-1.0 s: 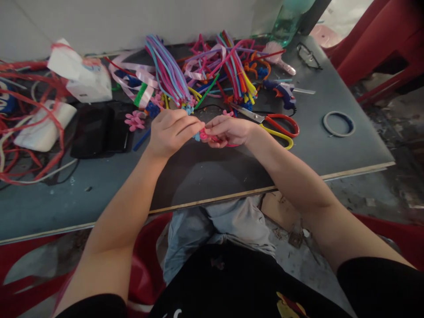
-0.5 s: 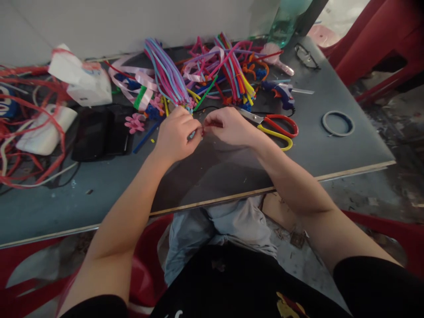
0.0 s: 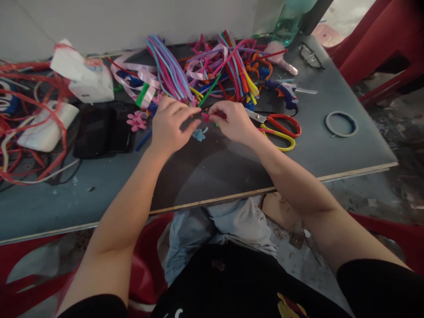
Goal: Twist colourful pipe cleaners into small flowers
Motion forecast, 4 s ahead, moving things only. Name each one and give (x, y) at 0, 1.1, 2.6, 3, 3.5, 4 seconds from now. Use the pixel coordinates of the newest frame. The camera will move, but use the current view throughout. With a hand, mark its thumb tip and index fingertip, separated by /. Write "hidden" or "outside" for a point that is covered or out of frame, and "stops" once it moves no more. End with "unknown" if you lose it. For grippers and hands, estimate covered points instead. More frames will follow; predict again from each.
hot pink pipe cleaner flower: (205, 117) (199, 120) (203, 112) (200, 109) (204, 130) (211, 131)
left hand: (200, 119)/(198, 115) (199, 113)/(197, 121) (204, 111)/(201, 113) (200, 112)/(198, 111) (200, 123)/(203, 120) (207, 130)/(202, 136)
right hand: (209, 117)/(206, 119) (198, 120)/(203, 126) (202, 108)/(197, 112) (200, 115)/(197, 119) (201, 127)/(208, 136) (212, 128)/(213, 131)

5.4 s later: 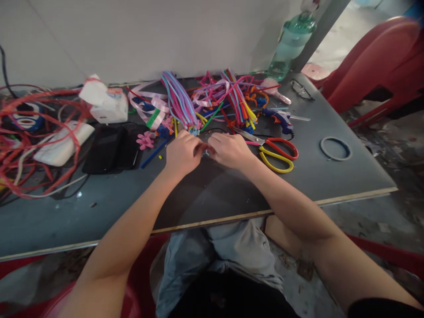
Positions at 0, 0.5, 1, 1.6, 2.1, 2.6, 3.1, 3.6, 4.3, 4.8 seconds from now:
hot pink pipe cleaner flower: (205, 147) (205, 138) (203, 141) (202, 140) (207, 145) (204, 138) stops
left hand: (205, 144)/(200, 150) (208, 139)/(204, 142) (205, 138)/(202, 141) (207, 140)/(201, 140) (207, 145)/(204, 143) (209, 141)/(202, 138) (205, 136)/(197, 135) (206, 138)/(201, 134) stops
right hand: (212, 148)/(210, 148) (208, 141)/(213, 146) (207, 144)/(205, 147) (210, 138)/(205, 139) (211, 132)/(210, 134) (206, 140)/(199, 143) (204, 137)/(203, 135) (204, 137)/(203, 142) (205, 140)/(201, 140) (200, 144)/(202, 143)

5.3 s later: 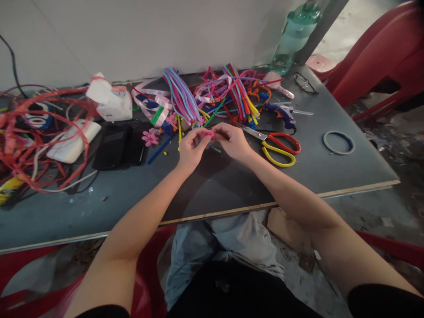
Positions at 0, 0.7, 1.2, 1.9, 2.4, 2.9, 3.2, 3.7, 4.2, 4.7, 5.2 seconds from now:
hot pink pipe cleaner flower: (211, 134) (207, 130) (211, 130) (217, 149) (207, 143) (210, 141) (208, 142) (210, 139) (205, 138) (205, 136) (213, 142)
left hand: (211, 133)/(209, 133) (211, 133)/(207, 131) (208, 128)/(208, 135) (209, 146)/(212, 144) (208, 139)/(206, 145) (212, 139)/(207, 139) (210, 137)/(203, 146) (204, 131)/(204, 138) (210, 131)/(205, 140) (207, 130)/(203, 133) (218, 142)/(211, 144)
right hand: (213, 135)/(209, 136) (209, 132)/(208, 135) (209, 127)/(214, 134) (213, 148)/(226, 149) (214, 143)/(210, 142) (210, 138)/(212, 144) (211, 143)/(209, 142) (215, 139)/(213, 139) (209, 138)/(210, 140) (212, 136)/(207, 135) (209, 134)/(208, 136)

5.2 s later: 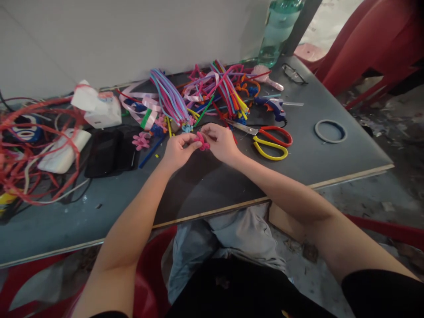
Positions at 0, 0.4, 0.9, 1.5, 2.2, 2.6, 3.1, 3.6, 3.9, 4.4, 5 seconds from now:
hot pink pipe cleaner flower: (202, 141) (200, 135) (197, 134) (197, 135) (200, 144) (197, 143) (202, 145) (199, 145) (199, 137) (197, 137) (196, 134)
left hand: (206, 141)/(201, 144) (202, 135)/(196, 135) (197, 132)/(191, 132) (192, 131)/(194, 124) (197, 139)/(197, 141) (195, 139)/(195, 146) (198, 143)/(201, 142) (198, 139)/(196, 149) (200, 134)/(197, 138) (198, 129)/(196, 137) (197, 130)/(197, 136)
right hand: (198, 134)/(198, 136) (194, 135)/(196, 136) (194, 129)/(197, 137) (193, 134)/(198, 141) (194, 145)/(201, 148) (202, 141)/(200, 144) (196, 146)/(201, 150) (202, 141)/(199, 144) (201, 136)/(201, 140) (196, 135)/(198, 140) (199, 133)/(196, 137)

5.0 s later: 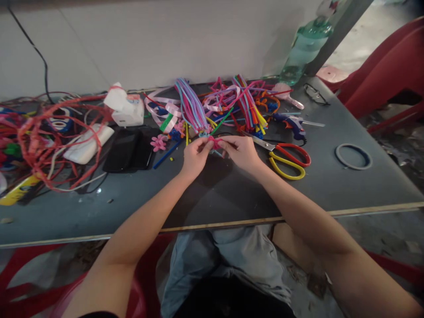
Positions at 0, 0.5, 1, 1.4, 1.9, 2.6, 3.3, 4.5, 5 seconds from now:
hot pink pipe cleaner flower: (214, 143) (219, 142) (220, 149) (220, 149) (216, 143) (214, 141) (214, 143) stops
left hand: (217, 140)/(215, 144) (216, 140)/(215, 141) (224, 150)/(220, 153) (224, 149)/(219, 153) (217, 142)/(212, 142) (213, 144)/(210, 143) (216, 144)/(214, 143) (217, 149)/(214, 153) (218, 143)/(217, 148)
right hand: (217, 142)/(213, 145) (225, 141)/(216, 139) (226, 137)/(219, 135) (214, 139)/(214, 145) (214, 142)/(212, 141) (213, 145)/(212, 144) (216, 139)/(214, 139) (224, 134)/(219, 130) (226, 134)/(221, 135)

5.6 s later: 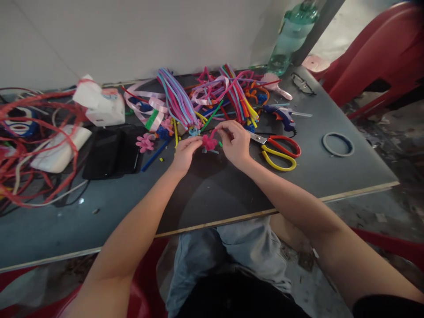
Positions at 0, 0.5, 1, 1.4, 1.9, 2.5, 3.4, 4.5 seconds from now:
hot pink pipe cleaner flower: (209, 142) (209, 135) (199, 132) (204, 137) (205, 138) (203, 142) (203, 140) (207, 135)
left hand: (205, 139)/(207, 141) (208, 139)/(206, 129) (199, 134)/(195, 129) (197, 132)/(200, 131) (202, 135)/(200, 129) (207, 137)/(204, 138) (205, 134)/(201, 137) (212, 145)/(210, 143)
right hand: (219, 129)/(214, 132) (222, 126)/(217, 127) (213, 135)/(205, 127) (213, 134)/(206, 135) (211, 137)/(207, 139) (209, 143)/(210, 148) (203, 147)/(200, 143) (207, 141)/(204, 141)

